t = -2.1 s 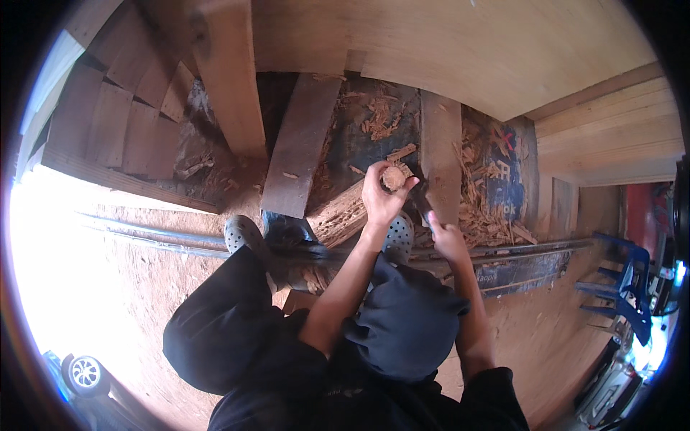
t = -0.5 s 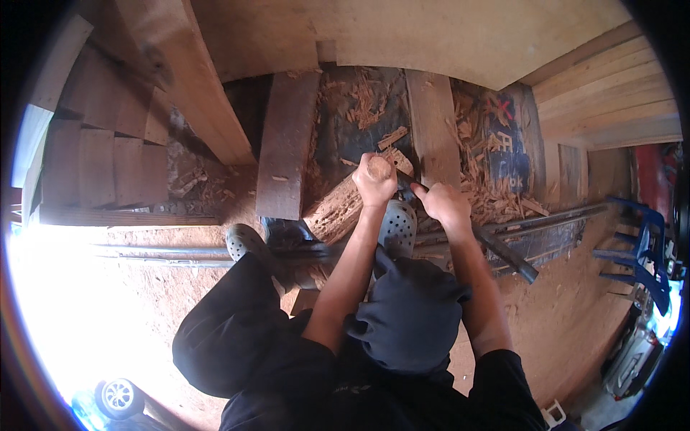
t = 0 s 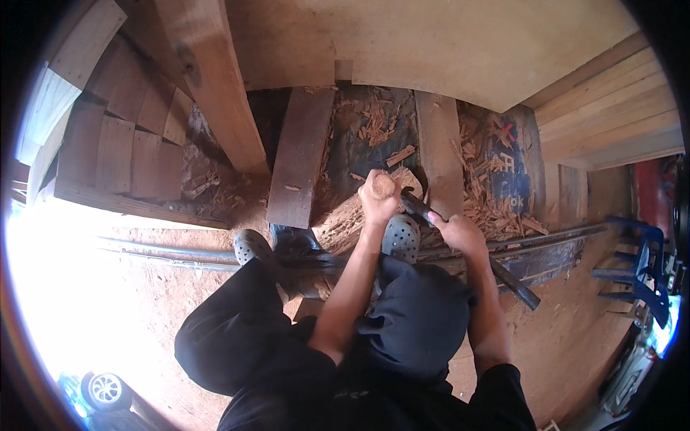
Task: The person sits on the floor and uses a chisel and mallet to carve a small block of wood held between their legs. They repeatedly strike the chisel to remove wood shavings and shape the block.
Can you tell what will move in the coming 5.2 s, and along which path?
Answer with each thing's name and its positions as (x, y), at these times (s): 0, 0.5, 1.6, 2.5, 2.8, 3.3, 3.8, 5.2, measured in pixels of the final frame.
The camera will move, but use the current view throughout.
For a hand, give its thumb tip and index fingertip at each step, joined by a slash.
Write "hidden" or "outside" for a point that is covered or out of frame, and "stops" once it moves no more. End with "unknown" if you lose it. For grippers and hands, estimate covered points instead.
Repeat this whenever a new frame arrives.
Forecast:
wooden-handled chisel: (383, 186) (389, 188) (393, 186) (394, 187) (396, 186) (410, 182) (406, 183) (401, 183)
claw hammer: (431, 215) (429, 202) (424, 201) (423, 201) (421, 201) (426, 205) (425, 203) (420, 204)
left hand: (399, 180)/(387, 179) (411, 176)/(390, 177) (390, 162)/(402, 191) (390, 166)/(399, 189) (390, 166)/(398, 191) (407, 161)/(405, 182) (404, 164)/(405, 184) (395, 162)/(403, 179)
right hand: (432, 213)/(450, 230) (426, 192)/(442, 212) (420, 190)/(441, 202) (419, 193)/(437, 202) (420, 193)/(439, 202) (419, 195)/(434, 210) (419, 193)/(436, 208) (417, 198)/(434, 213)

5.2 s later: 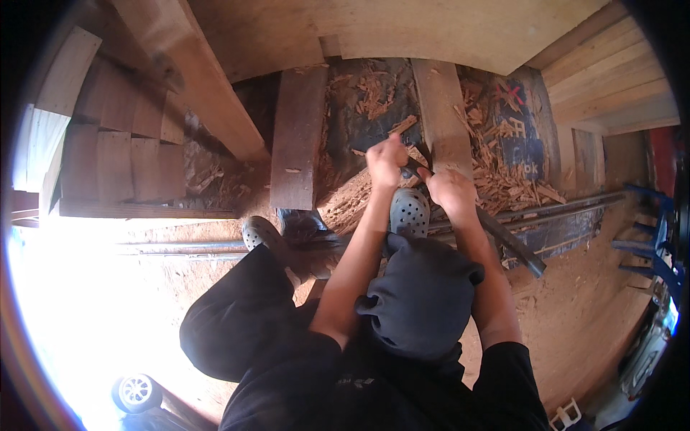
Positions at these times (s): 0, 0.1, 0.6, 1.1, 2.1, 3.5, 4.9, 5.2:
wooden-handled chisel: (401, 155) (408, 152) (399, 162) (368, 132) (360, 154) (369, 169) (369, 175) (368, 175)
left hand: (392, 133)/(403, 151) (403, 132)/(407, 148) (393, 139)/(400, 159) (359, 107)/(377, 120) (386, 158)/(374, 153) (391, 173)/(379, 166) (391, 178)/(384, 172) (392, 178)/(384, 170)

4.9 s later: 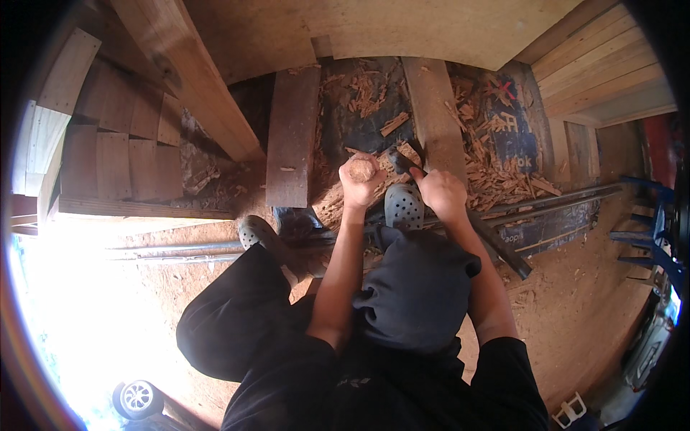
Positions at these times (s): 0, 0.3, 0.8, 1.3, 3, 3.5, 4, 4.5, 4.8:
wooden-handled chisel: (362, 170) (362, 170) (369, 166) (383, 173) (394, 175) stops
claw hammer: (416, 172) (415, 173) (418, 173) (449, 192) (436, 197) (556, 272) (612, 304) (636, 281) (442, 195)
left hand: (384, 172)/(377, 167) (385, 173)/(377, 165) (392, 174)/(383, 165) (401, 180)/(393, 169) (403, 183)/(401, 171) (404, 180)/(402, 167) stops
right hand: (415, 171)/(433, 185) (415, 169)/(434, 185) (423, 173)/(439, 191) (441, 221)/(450, 226) (450, 216)/(456, 211) (539, 230)/(539, 222) (563, 258)/(556, 260) (573, 252)/(577, 257) (451, 218)/(461, 210)

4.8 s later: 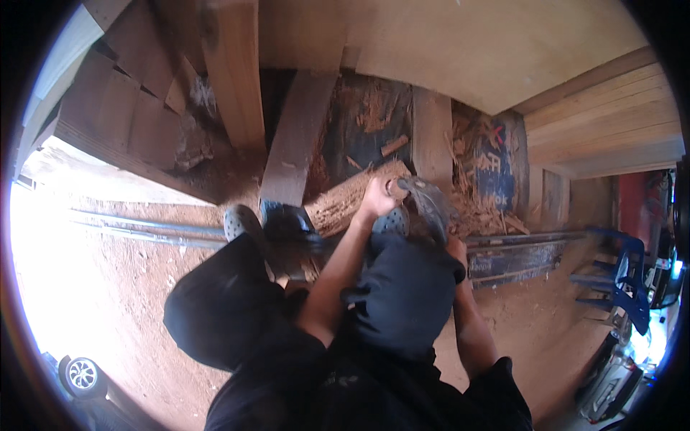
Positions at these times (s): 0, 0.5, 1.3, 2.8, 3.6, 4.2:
wooden-handled chisel: (394, 189) (394, 190) (381, 170) (399, 187) (429, 170) (423, 175)
claw hammer: (432, 215) (425, 214) (418, 194) (421, 206) (431, 205) (471, 208)
rough chipped wood block: (347, 199) (347, 199) (347, 199) (347, 199) (344, 181) (343, 207)
left hand: (401, 196)/(402, 184) (405, 194)/(394, 182) (396, 169)/(391, 167) (406, 188)/(402, 185) (432, 176)/(429, 164) (419, 180)/(417, 167)
right hand: (438, 237)/(447, 231) (422, 235)/(429, 239) (418, 192)/(433, 211) (421, 205)/(434, 224) (436, 219)/(431, 241) (474, 229)/(456, 251)

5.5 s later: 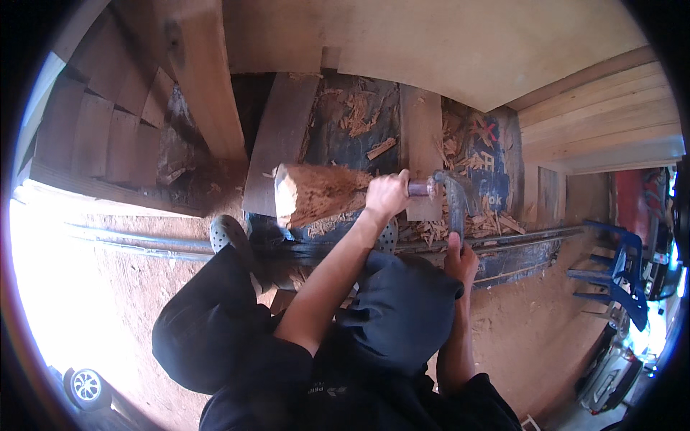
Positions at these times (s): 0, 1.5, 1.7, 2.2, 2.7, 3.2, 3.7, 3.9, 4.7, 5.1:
wooden-handled chisel: (411, 189) (386, 184) (378, 179) (387, 182) (393, 184) (392, 181) (407, 192) (395, 182) (392, 179) (388, 181)
claw hammer: (456, 215) (518, 211) (490, 218) (449, 206) (440, 205) (458, 192) (458, 206) (452, 206) (453, 204) (486, 214)
left hand: (405, 190)/(402, 182) (386, 187)/(381, 176) (379, 186)/(375, 173) (388, 187)/(385, 175) (395, 187)/(389, 178) (387, 185)/(385, 175) (400, 189)/(398, 183) (396, 186)/(392, 180) (388, 185)/(386, 176) (386, 187)/(382, 177)
right hand: (454, 233)/(451, 248) (508, 245)/(496, 250) (474, 248)/(476, 246) (456, 239)/(469, 241) (454, 227)/(467, 230) (470, 227)/(479, 228) (465, 236)/(478, 242) (457, 229)/(470, 233) (467, 228)/(474, 237) (501, 238)/(492, 253)

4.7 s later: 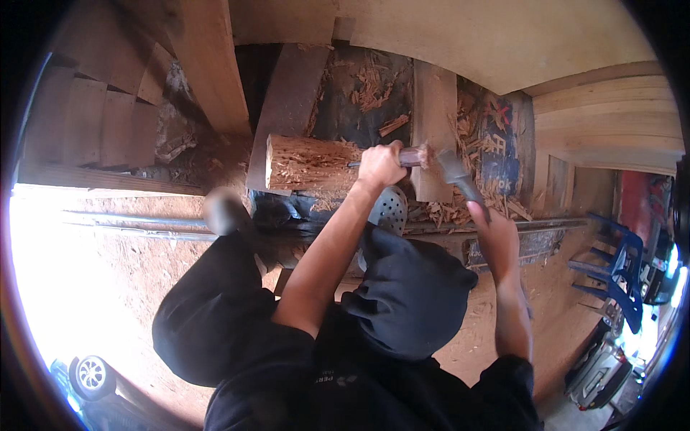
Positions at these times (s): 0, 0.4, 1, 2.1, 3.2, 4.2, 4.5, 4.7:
wooden-handled chisel: (404, 157) (400, 160) (406, 161) (404, 163) (402, 175) (282, 127) (268, 143) (288, 140)
claw hammer: (468, 189) (500, 201) (570, 195) (454, 186) (468, 222) (462, 216) (452, 213) (454, 209)
rough chipped wood block: (321, 165) (321, 165) (321, 165) (321, 165) (321, 165) (321, 165) (329, 169) (344, 168)
left hand: (400, 164)/(398, 154) (398, 165)/(394, 155) (401, 165)/(398, 156) (401, 170)/(398, 164) (393, 181)/(394, 172) (299, 138)/(280, 147) (276, 160)/(266, 162) (290, 156)/(282, 157)
right hand: (482, 215)/(487, 224) (515, 227)/(504, 241) (549, 229)/(531, 247) (471, 228)/(474, 231) (472, 242)/(467, 263) (466, 237)/(453, 261) (454, 233)/(445, 256) (457, 228)/(446, 252)

